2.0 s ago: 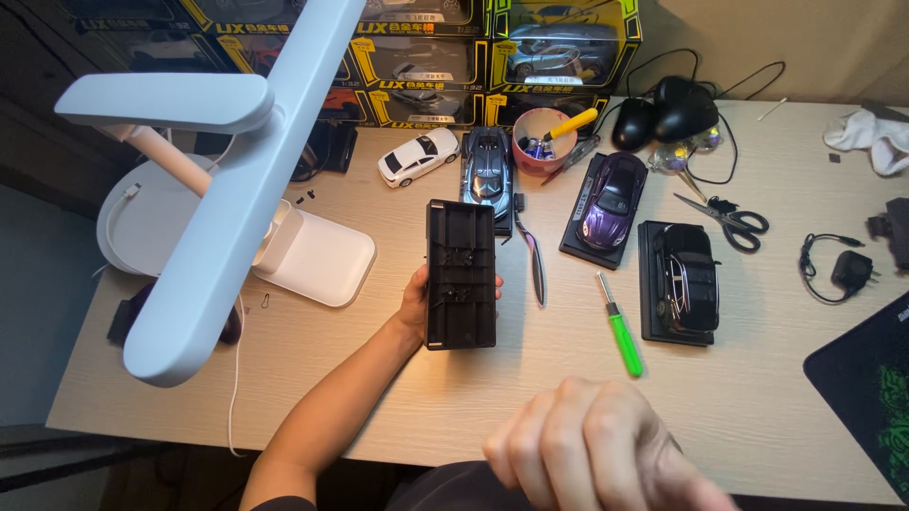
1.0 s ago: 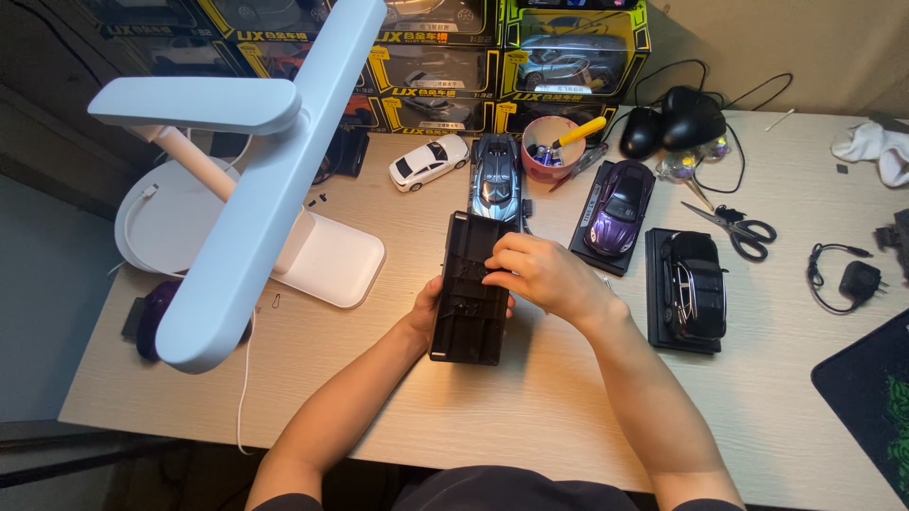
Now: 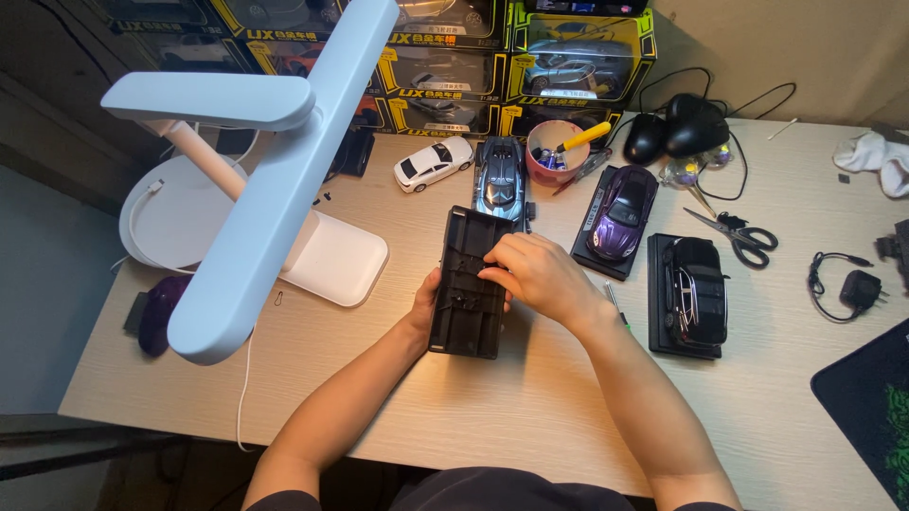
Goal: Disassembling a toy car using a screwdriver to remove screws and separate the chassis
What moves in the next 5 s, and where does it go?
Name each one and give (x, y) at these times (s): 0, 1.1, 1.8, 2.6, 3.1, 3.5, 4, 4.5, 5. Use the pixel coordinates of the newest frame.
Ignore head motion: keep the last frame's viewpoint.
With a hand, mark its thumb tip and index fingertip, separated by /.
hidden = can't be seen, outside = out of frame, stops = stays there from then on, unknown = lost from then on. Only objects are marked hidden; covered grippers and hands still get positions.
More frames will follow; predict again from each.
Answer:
blue toy car on black display base: (472, 284) (460, 251) (391, 241) (426, 242) stops
purple toy car on black display base: (616, 220) (616, 220) (616, 220) (616, 220) (616, 220) (616, 220) (616, 220) (617, 219) (583, 226)
left hand: (437, 267)/(495, 264) (455, 255)/(462, 243) (403, 238)/(369, 227) (447, 237)/(409, 219) (441, 241)/(407, 218) (469, 234)/(424, 205) (629, 263)/(615, 211) (639, 246)/(612, 183) (546, 221)/(594, 225)
right hand: (480, 271)/(492, 263) (471, 358)/(481, 247) (627, 319)/(645, 260) (641, 328)/(653, 269) (635, 326)/(651, 267) (651, 328)/(669, 269) (726, 316)/(742, 267) (694, 317)/(706, 265) (671, 243)/(665, 221)

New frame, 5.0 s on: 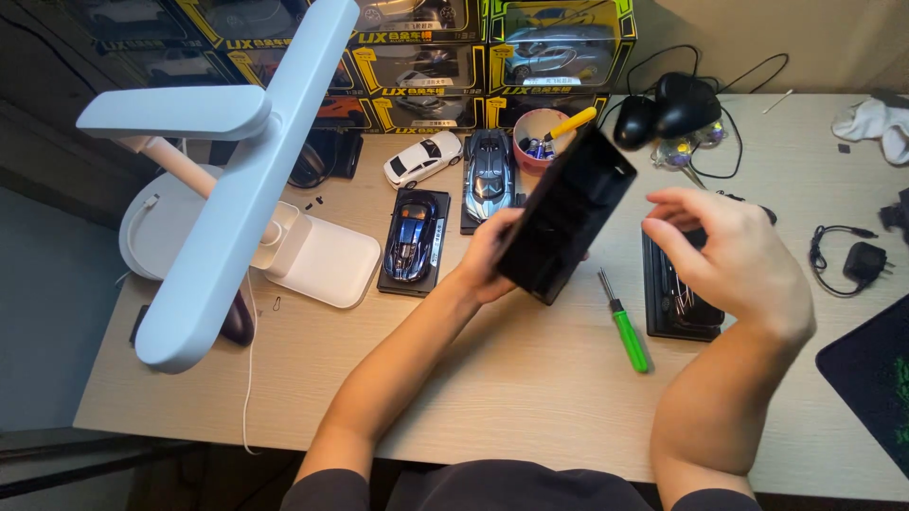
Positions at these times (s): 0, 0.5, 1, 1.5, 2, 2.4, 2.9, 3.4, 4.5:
purple toy car on black display base: (565, 214) (495, 288) (495, 287) (498, 290) (494, 281) stops
left hand: (528, 212)/(578, 213) (461, 261)/(509, 267) (460, 260)/(504, 266) (460, 261)/(502, 267) (457, 264)/(496, 270) stops
right hand: (655, 227)/(648, 204) (478, 299)/(483, 299) (485, 287)/(483, 301) (487, 287)/(485, 304) (475, 299)/(498, 295) (473, 288)/(496, 296) (486, 289)/(490, 292) (474, 295)/(485, 280) (476, 297)/(486, 282)

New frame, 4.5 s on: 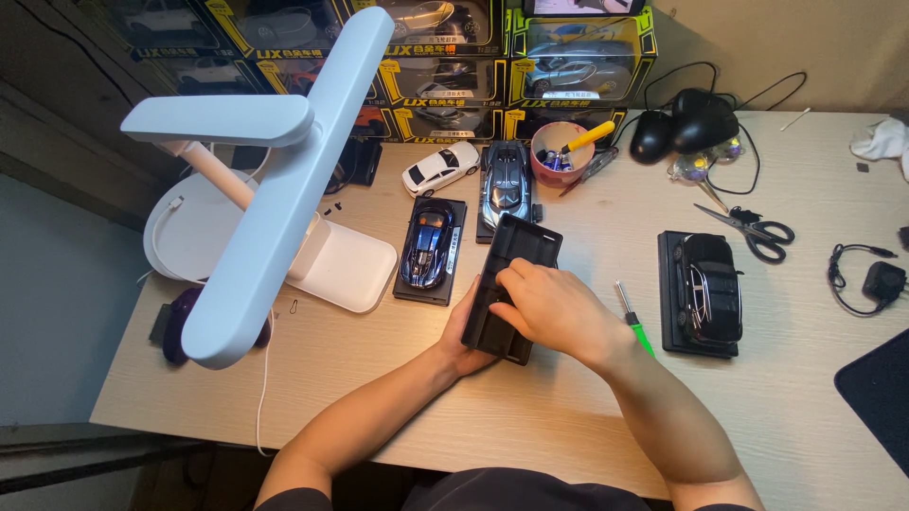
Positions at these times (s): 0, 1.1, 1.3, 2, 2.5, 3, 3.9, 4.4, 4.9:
right hand: (496, 305)/(505, 291) (496, 298)/(505, 294) (495, 304)/(514, 302) (491, 299)/(505, 288) (498, 295)/(506, 311) (498, 304)/(504, 299) (501, 300)/(503, 307) (496, 305)/(503, 295) (493, 305)/(501, 292)

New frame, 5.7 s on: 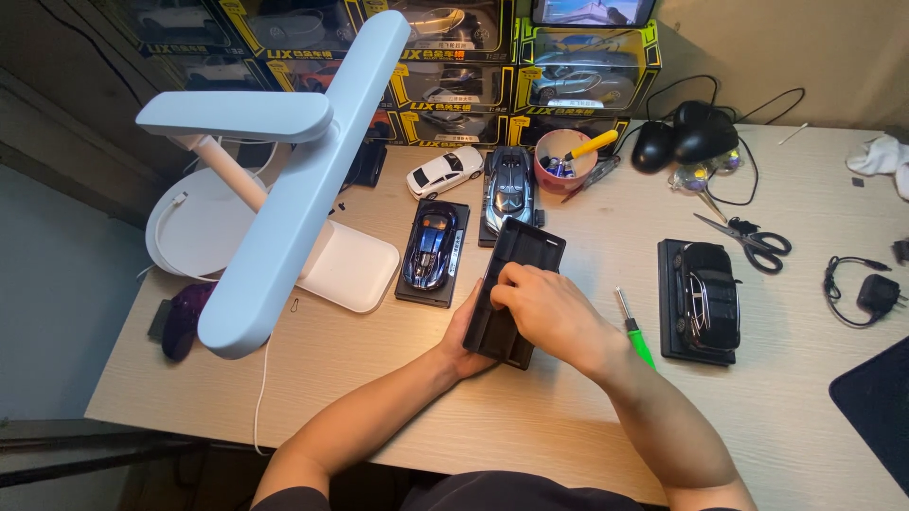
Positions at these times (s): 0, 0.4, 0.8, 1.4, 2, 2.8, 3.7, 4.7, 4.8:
right hand: (503, 296)/(502, 304) (495, 309)/(501, 302) (491, 321)/(507, 321) (497, 321)/(507, 317) (491, 325)/(500, 319) (494, 324)/(499, 299) (499, 324)/(505, 296) (488, 300)/(502, 306) (491, 299)/(506, 304)

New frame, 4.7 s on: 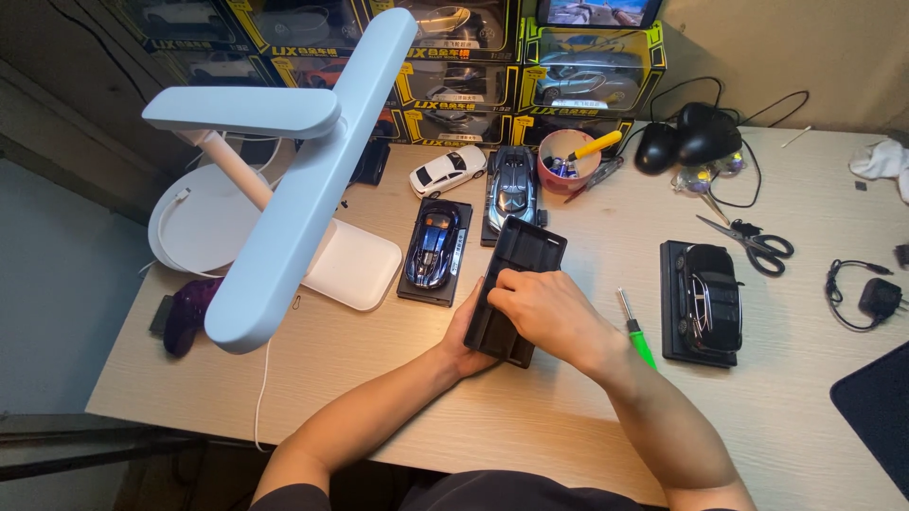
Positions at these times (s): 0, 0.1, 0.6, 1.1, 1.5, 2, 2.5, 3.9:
small black screw: hidden hidden hidden hidden hidden (621, 233) (595, 249) (597, 248)
right hand: (492, 298)/(505, 305) (495, 298)/(510, 303) (495, 309)/(499, 304) (498, 297)/(500, 302) (490, 295)/(496, 299) (617, 243)/(618, 234) (602, 253)/(598, 240) (520, 274)/(534, 273)

